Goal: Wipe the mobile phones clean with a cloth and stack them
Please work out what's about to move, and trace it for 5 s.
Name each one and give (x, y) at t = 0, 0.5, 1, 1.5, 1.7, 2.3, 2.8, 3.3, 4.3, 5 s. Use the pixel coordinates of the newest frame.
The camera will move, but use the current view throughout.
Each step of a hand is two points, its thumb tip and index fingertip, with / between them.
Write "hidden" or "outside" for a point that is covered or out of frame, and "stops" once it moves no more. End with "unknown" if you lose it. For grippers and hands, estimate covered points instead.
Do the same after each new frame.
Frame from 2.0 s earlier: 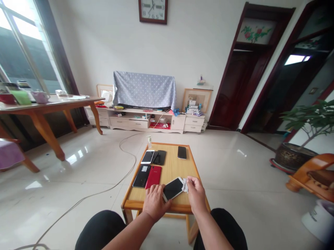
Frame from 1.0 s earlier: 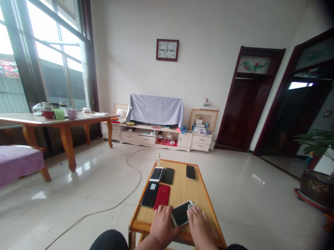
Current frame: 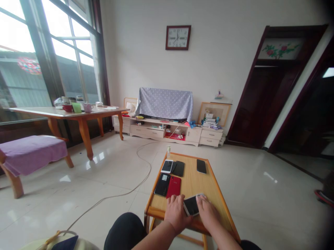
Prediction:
white smartphone: (193, 205) (194, 201) (199, 200) (197, 202) (200, 201) (197, 202) (197, 202) (200, 201) hidden (208, 199)
small white cloth: (199, 197) (201, 190) (195, 204) (209, 197) (199, 203) (210, 198) (207, 192) (206, 200) (203, 202) (207, 197)
left hand: (191, 218)/(185, 199) (191, 213)/(186, 194) (192, 211)/(187, 193) (193, 213)/(189, 197) (194, 211)/(189, 197) stops
right hand: (197, 199)/(197, 196) (201, 191)/(198, 189) (194, 210)/(188, 208) (204, 200)/(201, 198) (198, 212)/(193, 205) (204, 202)/(200, 200) (202, 193)/(198, 192) (205, 206)/(199, 201) (206, 207)/(202, 206) (211, 196)/(207, 195)

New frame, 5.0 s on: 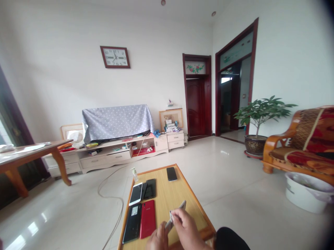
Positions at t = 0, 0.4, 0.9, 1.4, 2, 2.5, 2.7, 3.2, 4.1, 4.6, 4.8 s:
white smartphone: (176, 216) (174, 218) (178, 227) (180, 223) (173, 220) (180, 226) (179, 239) (176, 217) (184, 222) (187, 219) (185, 220)
small white cloth: (171, 217) (176, 202) (178, 211) (174, 226) (170, 249) (171, 233) (187, 202) hidden hidden hidden hidden
left hand: (164, 230)/(167, 223) (169, 224)/(171, 224) (170, 238)/(171, 235) (166, 242)/(167, 234) (158, 239)/(160, 233) (164, 244)/(166, 236) (165, 247)/(167, 233) (161, 233)/(163, 229) (179, 248)/(179, 233) outside/(178, 223) outside/(168, 218)
right hand: (174, 214)/(171, 215) (178, 204)/(176, 205) (183, 217)/(180, 216) (183, 229)/(182, 232) outside (179, 233)/(177, 232) (191, 205)/(189, 203) outside (193, 204)/(191, 211) (197, 208)/(197, 207) (196, 209)/(195, 208)

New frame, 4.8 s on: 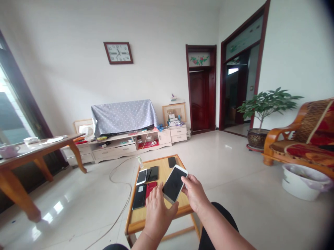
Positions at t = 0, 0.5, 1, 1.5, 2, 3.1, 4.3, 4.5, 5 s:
white smartphone: (174, 184) (165, 188) (164, 191) (157, 197) (154, 203) (153, 211) (162, 196) stops
small white cloth: hidden (181, 179) (163, 189) (153, 196) (157, 189) hidden (166, 202) (167, 202) (165, 185)
left hand: (173, 202)/(163, 183) (165, 202)/(157, 184) (163, 206)/(157, 189) (157, 216)/(152, 195) (154, 217)/(149, 195) (150, 225)/(154, 201) (164, 220)/(156, 187) (163, 216)/(154, 187) (156, 215)/(152, 189)
right hand: (182, 177)/(183, 178) (181, 180)/(181, 176) (166, 193)/(163, 194) (156, 194)/(157, 196) (156, 184)/(158, 187) (157, 201)/(153, 203) (166, 186)/(167, 193) (169, 184)/(168, 192) (166, 197)/(166, 185)

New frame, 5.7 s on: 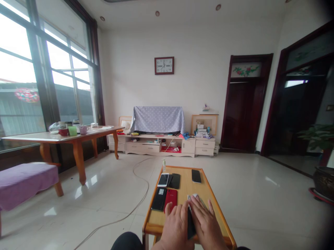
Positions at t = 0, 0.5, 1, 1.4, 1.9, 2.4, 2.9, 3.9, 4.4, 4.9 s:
white smartphone: (190, 221) (189, 213) (189, 195) (192, 181) (197, 172) stops
small white cloth: (192, 198) (206, 204) hidden hidden hidden hidden hidden (207, 194) (205, 197) (200, 199)
red smartphone: (171, 199) (171, 199) (171, 199) (171, 199) (171, 199) (171, 199) (171, 199) (176, 192) (187, 196) (191, 193)
left hand: (189, 235)/(188, 203) (187, 226)/(186, 201) (197, 200)/(189, 187) (204, 182)/(196, 176) (208, 173)/(202, 171) (208, 172)/(202, 169) (209, 171)/(200, 169) (190, 195)/(186, 189) (188, 205)/(190, 199) (200, 197)/(199, 200)
right hand: (193, 217)/(187, 202) (209, 204)/(205, 200) (209, 200)/(207, 203) (212, 194)/(211, 199) (213, 193)/(211, 196) (210, 195)/(208, 196) (209, 194)/(208, 196) (208, 195)/(206, 195) (205, 193)/(204, 195) (201, 194)/(198, 196)

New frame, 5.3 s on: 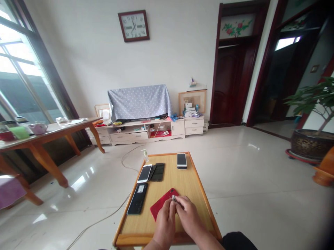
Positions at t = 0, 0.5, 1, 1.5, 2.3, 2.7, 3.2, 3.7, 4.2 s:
small white cloth: (175, 199) (184, 196) (164, 206) (151, 218) (149, 205) (155, 205) (159, 210) (167, 205) (165, 196)
red smartphone: (163, 204) (165, 204) (160, 207) (157, 210) (153, 209) (151, 209) (152, 211) (153, 211) (151, 214)
left hand: (177, 203)/(179, 200) (162, 215)/(156, 198) (156, 221)/(155, 207) (150, 224)/(151, 210) (149, 222)/(151, 214) (149, 220)/(150, 216) (150, 223)/(150, 216) stops
right hand: (177, 202)/(173, 200) (186, 193)/(185, 193) (164, 214)/(161, 206) (153, 221)/(152, 209) (152, 205)/(151, 200) (155, 212)/(157, 201) (159, 218)/(160, 207) (164, 215)/(165, 206) (160, 204)/(161, 198)

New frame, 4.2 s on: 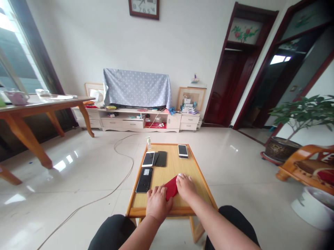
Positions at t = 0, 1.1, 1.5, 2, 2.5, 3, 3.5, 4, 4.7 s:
small white cloth: (180, 176) (178, 188) (179, 186) (177, 190) (183, 186) (179, 184) (175, 180) (167, 180) (173, 172)
red smartphone: (171, 187) (171, 190) (170, 191) (175, 189) (175, 189) (172, 184) (170, 177) (171, 176) (168, 176)
left hand: (170, 197)/(169, 192) (168, 203)/(166, 197) (167, 204)/(165, 197) (171, 201)/(168, 196) (172, 201)/(170, 195) (170, 197)/(167, 191) (166, 185)/(165, 181) stops
right hand: (176, 181)/(174, 177) (176, 198)/(172, 189) (179, 195)/(176, 187) (179, 198)/(174, 190) (181, 195)/(179, 186) (178, 194)/(175, 186) (174, 189)/(173, 180) (169, 184)/(166, 177) (173, 180)/(170, 173)

